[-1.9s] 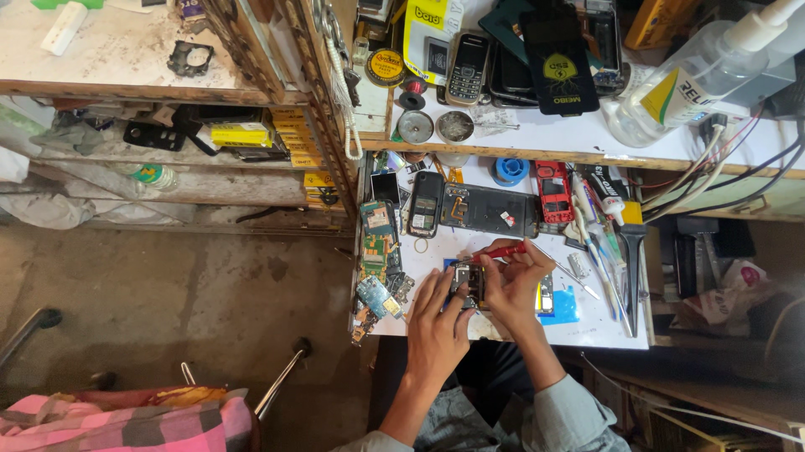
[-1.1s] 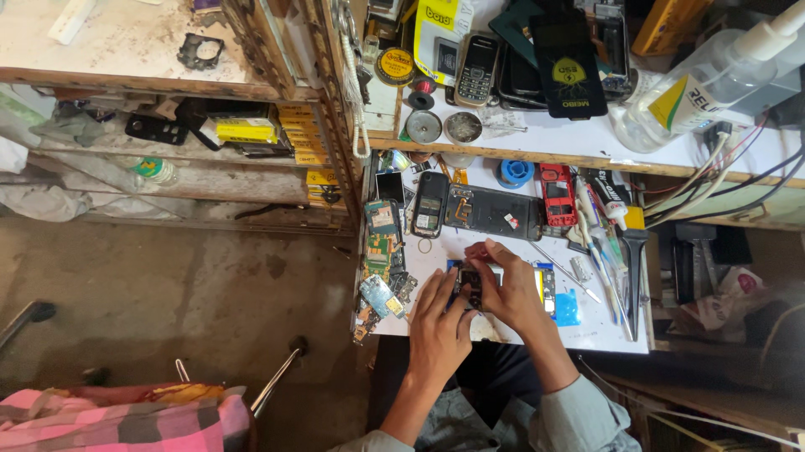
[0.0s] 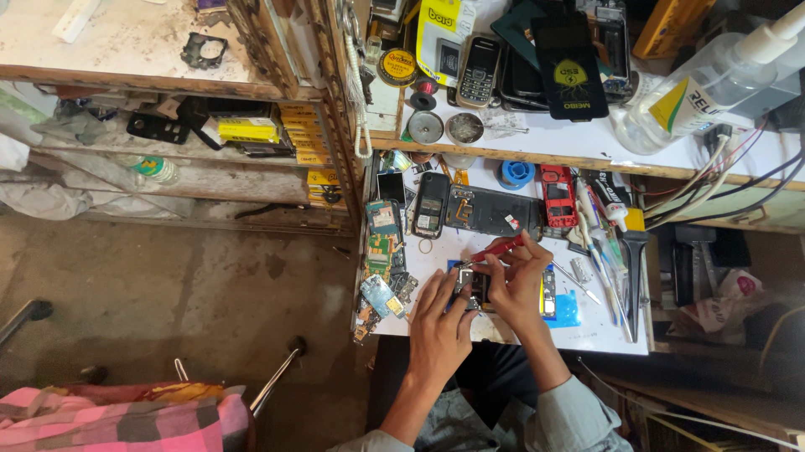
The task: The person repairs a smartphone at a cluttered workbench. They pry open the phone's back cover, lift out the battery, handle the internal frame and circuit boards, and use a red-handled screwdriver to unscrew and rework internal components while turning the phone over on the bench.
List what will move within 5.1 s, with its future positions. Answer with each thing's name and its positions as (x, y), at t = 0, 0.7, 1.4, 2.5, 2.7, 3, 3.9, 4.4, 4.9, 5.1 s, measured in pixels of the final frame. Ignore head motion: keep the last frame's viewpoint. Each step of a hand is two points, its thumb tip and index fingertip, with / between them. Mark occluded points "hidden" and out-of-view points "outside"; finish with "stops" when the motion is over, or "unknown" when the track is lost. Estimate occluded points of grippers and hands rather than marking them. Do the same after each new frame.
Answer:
red-handled screwdriver: (499, 249) (503, 248) (484, 252) (476, 256) (483, 253) (481, 254) (478, 254) (480, 252) (479, 249) (471, 255)
right hand: (488, 258)/(522, 234) (493, 256)/(528, 232) (476, 257)/(480, 247) (473, 266)/(485, 241) (473, 262)/(486, 237) (472, 261)/(489, 237) (474, 262)/(490, 237) (472, 261)/(488, 237) (471, 262)/(482, 239) (460, 261)/(472, 240)

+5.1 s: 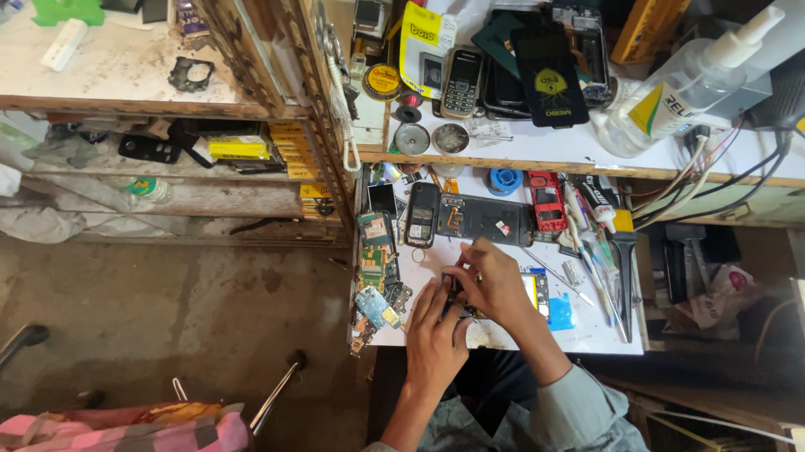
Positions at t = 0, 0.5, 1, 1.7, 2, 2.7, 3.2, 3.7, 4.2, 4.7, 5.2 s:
red-handled screwdriver: (463, 262) (458, 263) (461, 264) (463, 264) (467, 261) (467, 260) (471, 260) (466, 261) (465, 260) (471, 262) (554, 230)
right hand: (452, 269)/(463, 247) (456, 267)/(459, 243) (464, 268)/(472, 245) (461, 271)/(473, 246) (459, 266)/(468, 252) (462, 265)/(477, 238) (456, 266)/(470, 254) (465, 266)/(477, 241) (458, 266)/(473, 245) (459, 269)/(469, 260) (526, 222)/(584, 209)

